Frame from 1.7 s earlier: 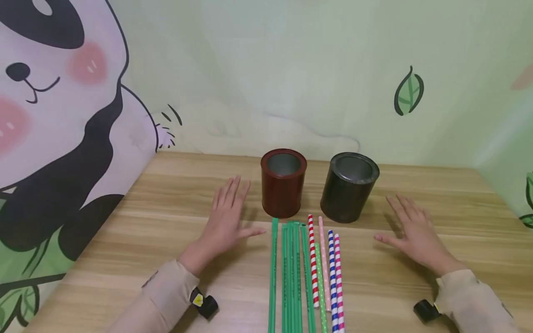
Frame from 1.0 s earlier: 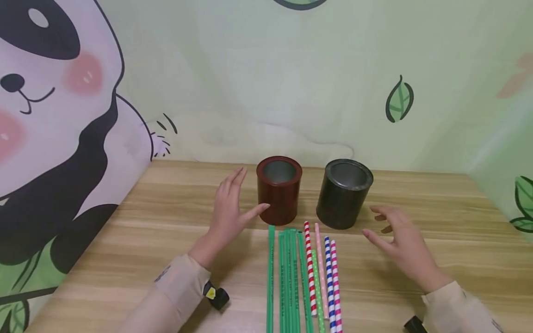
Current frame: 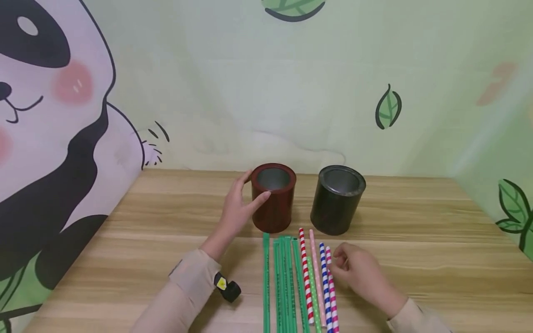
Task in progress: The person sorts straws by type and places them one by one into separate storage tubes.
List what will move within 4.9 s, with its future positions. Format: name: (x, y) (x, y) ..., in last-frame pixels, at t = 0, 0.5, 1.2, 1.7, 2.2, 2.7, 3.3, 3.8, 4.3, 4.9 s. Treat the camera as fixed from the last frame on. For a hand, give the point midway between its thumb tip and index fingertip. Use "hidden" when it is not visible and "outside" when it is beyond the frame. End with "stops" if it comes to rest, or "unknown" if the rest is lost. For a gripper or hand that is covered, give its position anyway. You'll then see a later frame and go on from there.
magenta and white striped straw: (332, 292) (334, 293) (344, 290) (347, 276) (342, 227) (330, 168) (306, 150) (290, 170) (283, 181) (276, 183)
right hand: (323, 254) (320, 259) (325, 256) (329, 239) (330, 196) (330, 147) (310, 136) (293, 155) (290, 160) (300, 161)

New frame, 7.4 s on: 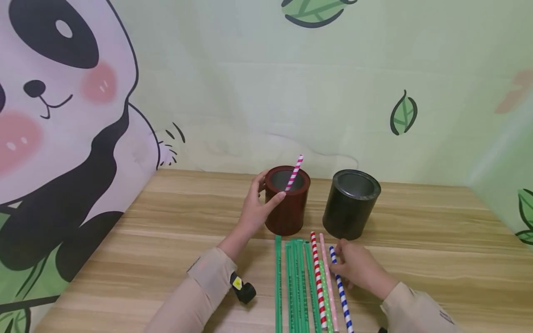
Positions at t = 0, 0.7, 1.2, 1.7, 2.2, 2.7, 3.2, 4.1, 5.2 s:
blue and white striped straw: (341, 292) (352, 285) (356, 267) (348, 221) (334, 164) (321, 154) (307, 167) (294, 183) (292, 184)
right hand: (324, 255) (329, 247) (332, 222) (337, 181) (337, 140) (331, 135) (314, 147) (302, 159) (314, 153)

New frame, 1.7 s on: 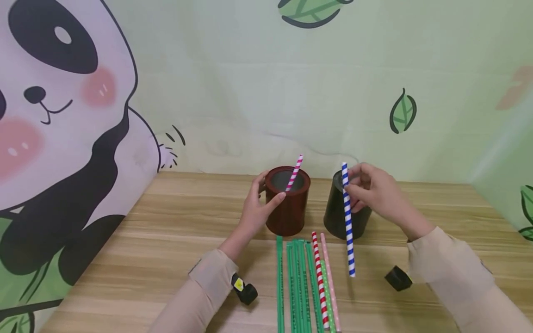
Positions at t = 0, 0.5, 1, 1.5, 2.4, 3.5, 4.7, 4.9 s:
blue and white striped straw: (348, 220) (333, 164) (320, 154) (306, 167) (294, 183) stops
right hand: (336, 181) (336, 139) (330, 135) (313, 147) (302, 159) (314, 153) (317, 186) (318, 191)

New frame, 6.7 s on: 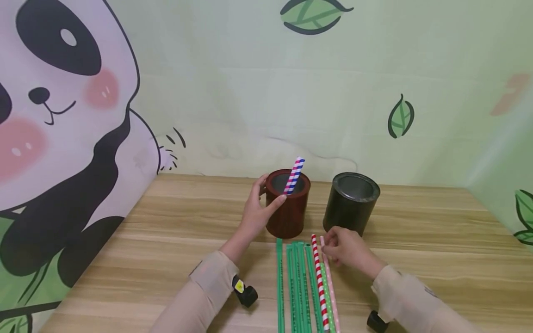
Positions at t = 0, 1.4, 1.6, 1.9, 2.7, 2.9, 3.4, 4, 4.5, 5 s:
light pink dotted straw: (330, 283) (341, 280) (343, 280) (347, 270) (342, 214) (339, 194) (339, 158) (324, 151) (309, 169) (302, 182)
right hand: (316, 240) (318, 239) (319, 237) (321, 227) (331, 177) (334, 161) (343, 133) (328, 131) (311, 145) (303, 161)

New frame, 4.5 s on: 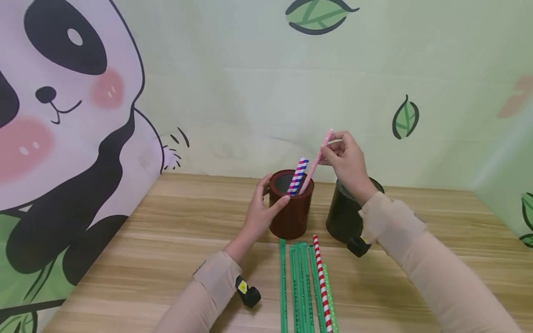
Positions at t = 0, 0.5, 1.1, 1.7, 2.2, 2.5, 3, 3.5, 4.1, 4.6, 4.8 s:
light pink dotted straw: (313, 169) (305, 182) (303, 185) stops
right hand: (315, 146) (307, 161) (304, 164) (312, 163) (321, 172) (325, 181) (326, 204) (326, 228) (324, 260) (322, 271) (322, 271)

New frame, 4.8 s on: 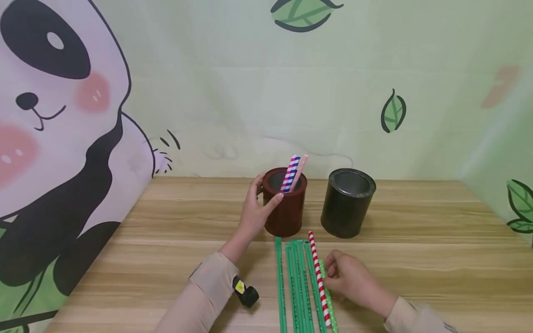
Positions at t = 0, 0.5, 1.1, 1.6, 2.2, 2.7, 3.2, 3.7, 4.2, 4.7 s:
light green dotted straw: (331, 308) (331, 309) (338, 307) (342, 306) (350, 290) (352, 258) (344, 215) (334, 172) (325, 150) (307, 167)
right hand: (317, 267) (317, 267) (316, 266) (317, 265) (326, 242) (332, 206) (338, 174) (339, 142) (334, 129) (313, 142)

